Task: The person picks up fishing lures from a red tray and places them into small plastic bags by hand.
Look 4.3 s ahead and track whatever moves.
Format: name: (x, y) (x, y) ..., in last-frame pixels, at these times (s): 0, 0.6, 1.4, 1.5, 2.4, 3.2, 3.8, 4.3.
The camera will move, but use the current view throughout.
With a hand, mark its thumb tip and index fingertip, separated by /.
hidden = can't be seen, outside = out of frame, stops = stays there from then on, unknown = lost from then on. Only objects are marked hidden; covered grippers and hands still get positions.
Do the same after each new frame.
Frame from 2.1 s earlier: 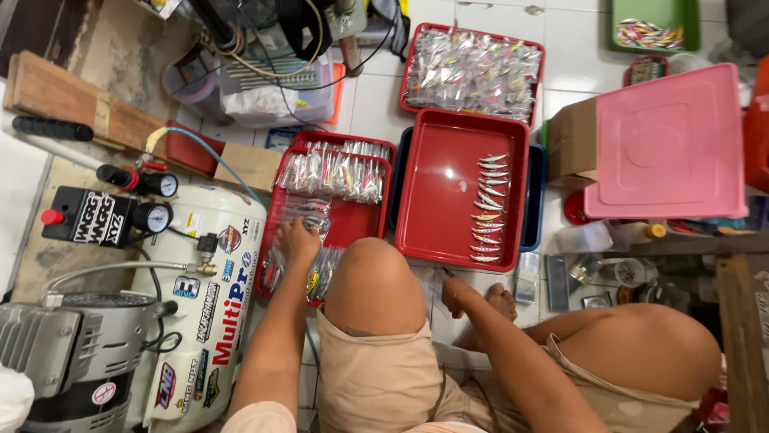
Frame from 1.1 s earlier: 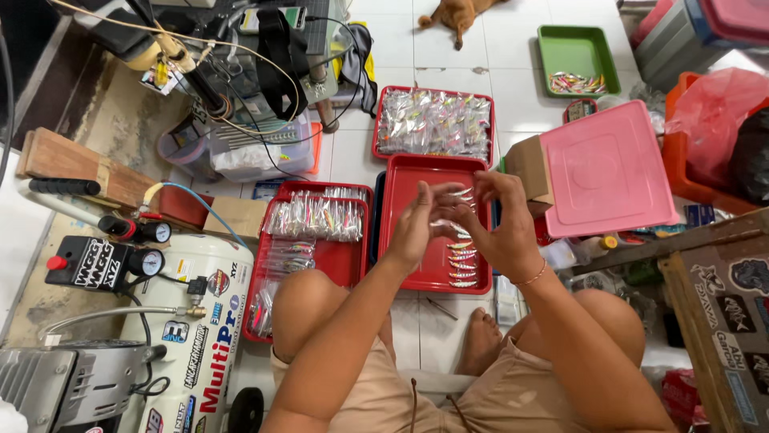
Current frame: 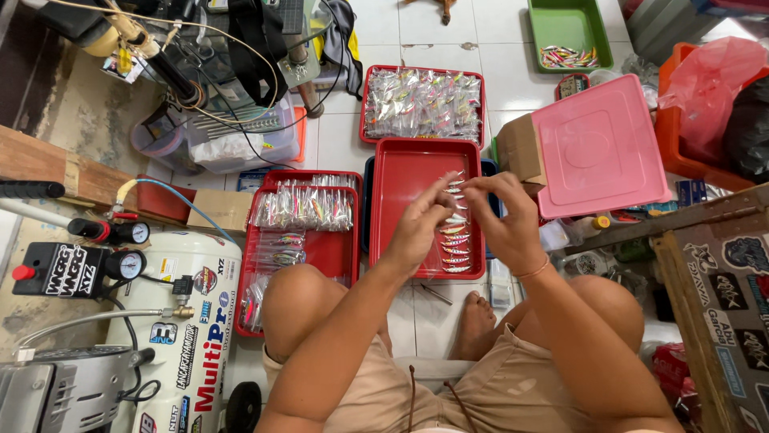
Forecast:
clear plastic bag: (457, 216) (457, 231) (459, 227) (460, 227) (461, 224) (455, 236) (472, 221) hidden
left hand: (447, 203)/(456, 180) (455, 198)/(474, 193) (458, 199)/(480, 199) (466, 205)/(487, 202) (470, 212)/(487, 211) (459, 207)/(470, 233) (461, 217)/(463, 211) (440, 387)/(474, 394)
right hand: (464, 196)/(460, 187) (473, 192)/(465, 184) (465, 199)/(462, 195) (463, 205)/(469, 193) (464, 209)/(470, 201) (461, 230)/(461, 227) (483, 226)/(477, 222) (478, 172)/(471, 159)

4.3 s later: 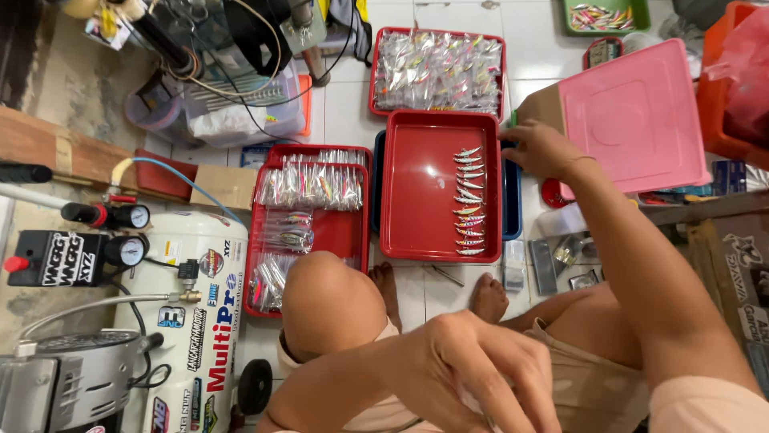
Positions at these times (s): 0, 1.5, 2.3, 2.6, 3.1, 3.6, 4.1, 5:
left hand: outside (374, 167)/(378, 161) (394, 160)/(398, 150) (398, 158)/(401, 147) (396, 159)/(399, 149) (385, 160)/(389, 150) (387, 155)/(392, 147) (387, 154)/(391, 145)
right hand: (502, 152)/(494, 137) (426, 274)/(425, 275) (416, 308)/(423, 285) (422, 300)/(422, 290) (425, 306)/(423, 295) (516, 256)/(525, 249) (528, 254)/(535, 243) (562, 220)/(565, 217)

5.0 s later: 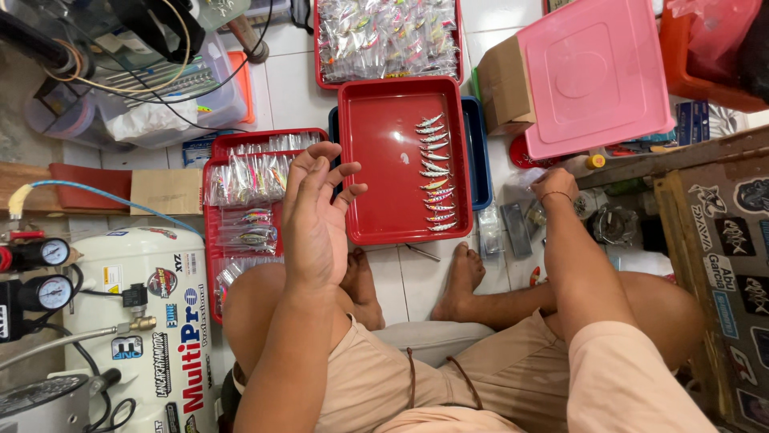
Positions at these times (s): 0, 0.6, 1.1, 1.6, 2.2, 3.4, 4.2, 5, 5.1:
clear plastic bag: hidden hidden hidden hidden hidden (417, 189) (438, 230) hidden hidden
stack of clear plastic bags: hidden hidden hidden hidden (549, 136) (376, 185) (420, 204) (399, 170) (391, 179)
left hand: (323, 164)/(329, 149) (314, 165)/(321, 150) (309, 164)/(317, 148) (308, 165)/(317, 150) (362, 175)/(371, 163) (411, 188)/(406, 184) (444, 216)/(443, 213) (430, 207)/(424, 177) (397, 188)/(410, 173)
right hand: (534, 184)/(537, 181) (529, 180)/(535, 183) (540, 174)/(544, 174) (548, 169)/(553, 167) (580, 120)/(576, 107) (426, 172)/(429, 163) (433, 199)/(428, 152) (423, 172)/(424, 160) (414, 182)/(419, 176)

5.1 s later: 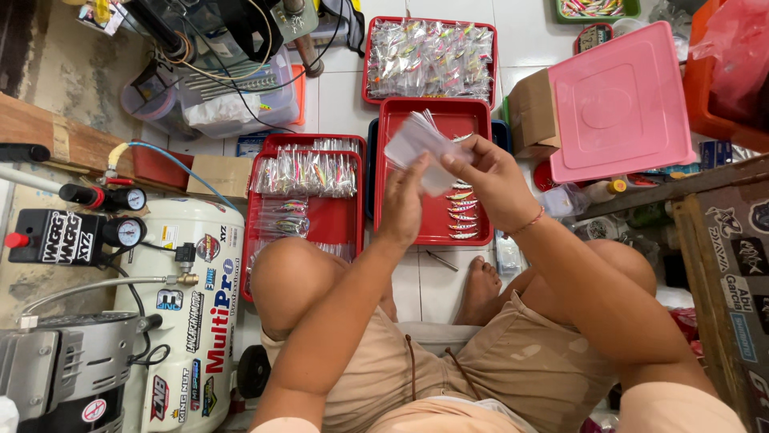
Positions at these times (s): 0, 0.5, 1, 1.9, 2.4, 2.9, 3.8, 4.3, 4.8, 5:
clear plastic bag: hidden hidden (464, 220) (452, 169) (426, 151) (420, 134) (440, 157) (483, 179) stops
stack of clear plastic bags: (425, 153) (420, 171) (443, 183) (407, 160) (395, 152) (388, 151) (393, 159) (428, 174) (434, 178) (434, 178)
striped fishing lure: (464, 237) (464, 237) (464, 237) (464, 237) (464, 237) (455, 227) (499, 133) (527, 158) (501, 171) (488, 175)
left hand: (430, 155)/(442, 147) (446, 163)/(444, 142) (467, 202)/(466, 192) (441, 160)/(438, 164) (425, 149)/(430, 154) (427, 150)/(423, 154) (434, 159)/(426, 155) (461, 182)/(457, 175) stops
right hand: (444, 158)/(449, 155) (437, 170)/(443, 162) (448, 175)/(434, 160) (472, 140)/(470, 138) (455, 227)/(455, 225) (457, 238)/(460, 238) (508, 131)/(508, 116) (544, 151)/(547, 139) (524, 163)/(524, 153) (511, 161)/(508, 157)

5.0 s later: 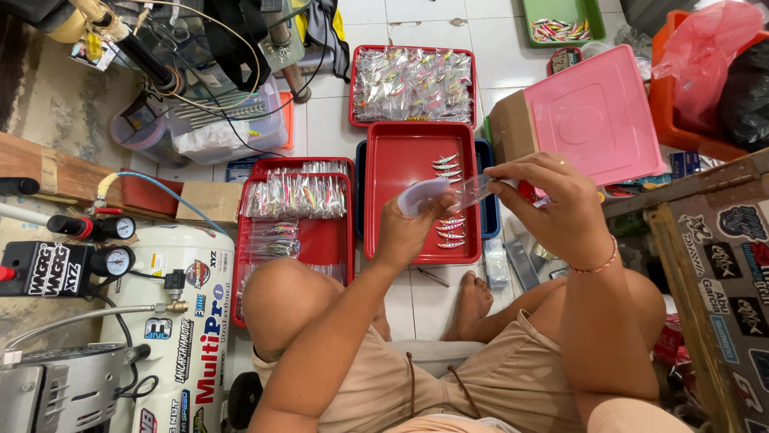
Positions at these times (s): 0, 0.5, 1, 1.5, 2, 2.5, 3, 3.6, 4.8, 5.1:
clear plastic bag: (466, 194) (455, 198) (450, 209) (394, 216) hidden hidden hidden (326, 240) stops
stack of clear plastic bags: (423, 196) (411, 189) (417, 188) (285, 159) (232, 163) (250, 160) (329, 157) (365, 173) (420, 197) (419, 196)
striped fishing lure: (472, 192) (452, 204) (444, 219) (393, 218) hidden hidden hidden (328, 246) stops
striped fishing lure: (451, 244) (451, 244) (451, 244) (451, 244) (451, 244) (450, 237) (449, 231) (460, 164) (485, 180) (470, 190)
clear plastic bag: hidden hidden hidden hidden hidden hidden (372, 143) (416, 162) (468, 197) (465, 196)
left hand: (451, 199)/(447, 188) (442, 187)/(448, 189) (456, 203)/(450, 184) (297, 147)/(309, 136) (246, 147)/(254, 136) (262, 143)/(282, 138) (349, 149)/(363, 147) (409, 169)/(399, 168) (459, 207)/(448, 196) (455, 206)/(445, 194)
right hand: (494, 179)/(491, 175) (480, 194)/(477, 174) (481, 202)/(465, 182) (402, 211)/(390, 198) (332, 233)/(326, 224) (391, 209)/(387, 204) (440, 244)/(442, 245) (466, 154)/(459, 147) (506, 170)/(505, 165) (495, 174)/(492, 171)

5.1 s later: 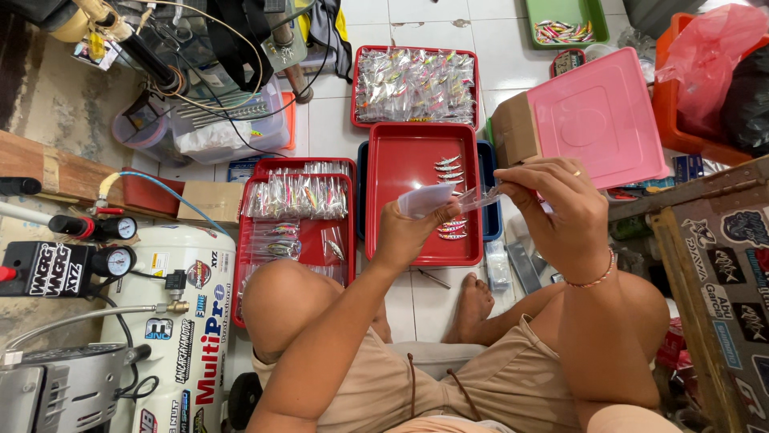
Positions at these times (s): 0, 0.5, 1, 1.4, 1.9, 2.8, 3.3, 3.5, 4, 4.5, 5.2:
stack of clear plastic bags: (425, 200) (412, 194) (418, 191) (342, 160) (236, 167) (239, 164) (266, 162) (290, 158) (325, 157) (376, 175) (417, 205)
striped fishing lure: (481, 197) (456, 212) (444, 223) (423, 196) (319, 245) hidden hidden hidden hidden (323, 244) (323, 244)
striped fishing lure: (452, 236) (452, 236) (452, 236) (452, 236) (452, 236) (452, 236) (452, 236) (450, 231) (446, 219) (475, 153) (504, 190)
clear plastic bag: (472, 201) (457, 208) (443, 221) (419, 193) (315, 241) hidden hidden hidden hidden (322, 239) (322, 239)
clear plastic bag: hidden hidden hidden hidden hidden hidden hidden hidden (366, 145) (414, 167) (472, 203)
left hand: (461, 210)/(451, 199) (449, 197)/(446, 194) (451, 204)/(449, 202) (356, 153)/(371, 151) (250, 152)/(262, 142) (262, 152)/(273, 143) (282, 152)/(298, 143) (317, 152)/(323, 145) (343, 149)/(362, 149) (407, 178)/(411, 182) (465, 211)/(449, 197)
right hand: (504, 180)/(501, 177) (486, 189)/(483, 181) (484, 216)/(469, 201) (455, 185)/(452, 156) (339, 232)/(330, 229) (333, 255)/(332, 252) (358, 234)/(356, 233) (428, 226)/(430, 222) (446, 228)/(446, 228) (480, 137)/(481, 129) (517, 179)/(516, 173)

